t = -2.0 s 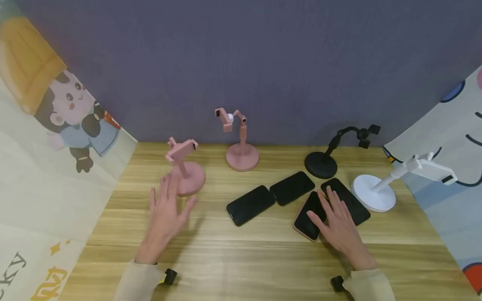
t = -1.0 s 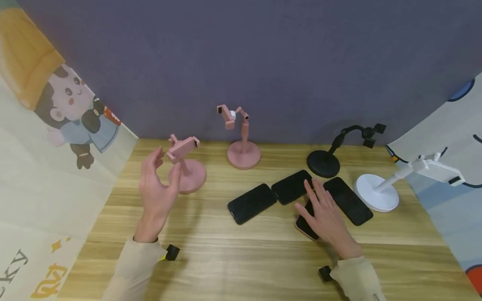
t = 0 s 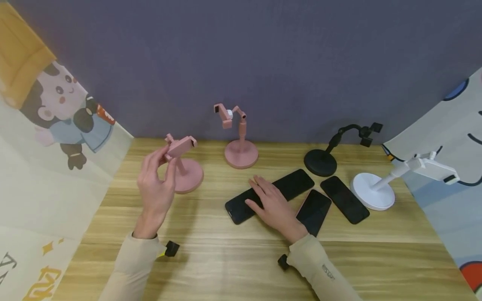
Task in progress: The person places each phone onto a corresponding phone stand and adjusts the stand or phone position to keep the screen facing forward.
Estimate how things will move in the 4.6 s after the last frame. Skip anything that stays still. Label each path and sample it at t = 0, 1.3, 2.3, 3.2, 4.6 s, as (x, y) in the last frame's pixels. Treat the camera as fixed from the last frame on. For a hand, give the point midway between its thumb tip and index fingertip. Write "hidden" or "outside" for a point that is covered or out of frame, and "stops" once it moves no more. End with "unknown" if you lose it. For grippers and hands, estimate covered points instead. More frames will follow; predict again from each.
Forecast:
pink phone stand: (182, 165) (181, 165) (190, 167) (196, 168) (199, 169)
right hand: (250, 192) (193, 193) (197, 200) (196, 206) (197, 207)

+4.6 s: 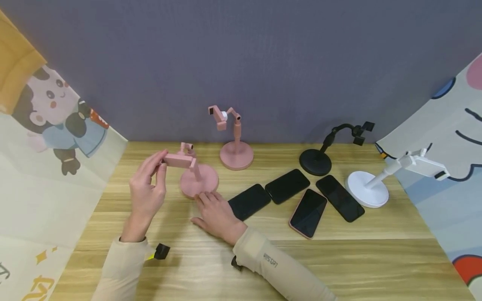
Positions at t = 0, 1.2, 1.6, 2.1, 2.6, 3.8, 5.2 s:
left hand: (165, 159) (165, 164) (165, 173) (176, 189) (203, 209) (222, 222) (232, 201)
right hand: (193, 209) (197, 210) (203, 209) (215, 212) (226, 215) (256, 200) (254, 200)

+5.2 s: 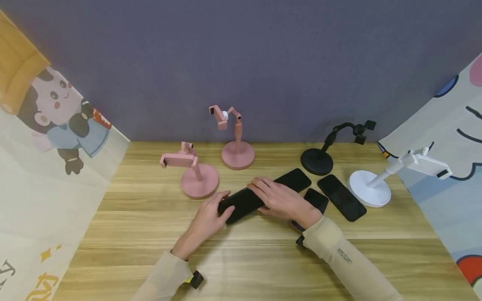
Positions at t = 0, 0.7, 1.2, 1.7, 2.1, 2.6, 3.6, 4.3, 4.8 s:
black smartphone: (242, 204) (243, 195) (243, 191) (243, 189) (242, 189) (241, 191) (240, 189) stops
right hand: (255, 200) (258, 192) (258, 190) (257, 189) (252, 190) (248, 189) (237, 183) stops

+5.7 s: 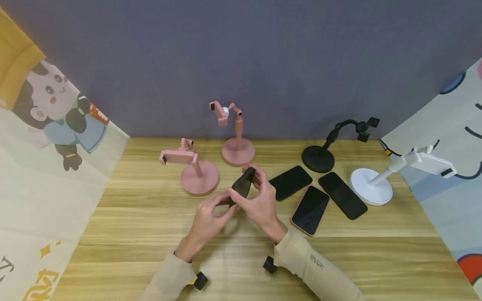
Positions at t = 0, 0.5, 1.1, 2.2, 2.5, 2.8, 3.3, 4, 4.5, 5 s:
black smartphone: (242, 186) (244, 188) (244, 190) (231, 197) (227, 198) (216, 196) (202, 187) (184, 177) (179, 171) (178, 165)
left hand: (236, 203) (216, 194) (190, 180) (163, 156) stops
right hand: (240, 178) (242, 180) (243, 181) (228, 191) (223, 193) (213, 189) (198, 182) (179, 175) (174, 169) (172, 160)

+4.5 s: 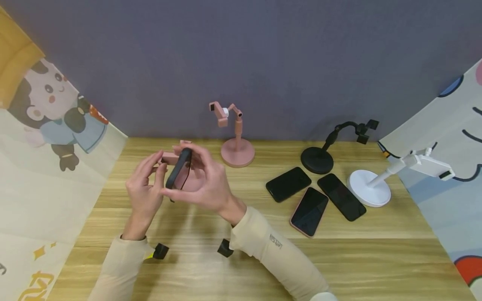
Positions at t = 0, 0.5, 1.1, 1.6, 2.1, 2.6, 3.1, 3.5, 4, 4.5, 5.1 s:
pink phone stand: (194, 171) (194, 175) hidden hidden hidden hidden hidden hidden hidden hidden (183, 187)
black smartphone: (179, 171) (178, 166) (175, 164) (178, 160) (182, 158) (182, 154) (182, 153) stops
left hand: (162, 159) (162, 159) (161, 161) (162, 167) (164, 166) (168, 167) stops
right hand: (174, 170) (173, 161) (168, 156) (171, 150) (177, 146) (178, 142) (178, 141) (179, 139) stops

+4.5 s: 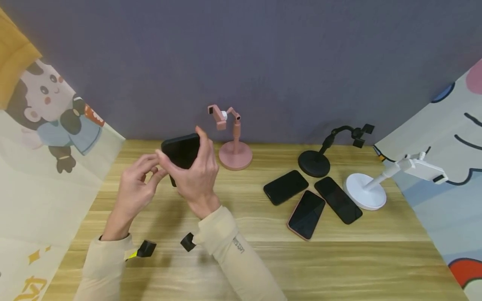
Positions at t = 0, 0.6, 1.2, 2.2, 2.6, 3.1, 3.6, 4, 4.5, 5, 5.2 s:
pink phone stand: hidden (181, 190) (179, 189) (190, 183) (190, 183) (188, 183) stops
black smartphone: (182, 153) (180, 153) (179, 150) (182, 158) (181, 158) (176, 158) (172, 158) stops
right hand: (178, 140) (176, 138) (174, 139) (198, 159) (195, 160) (190, 163) (187, 164) stops

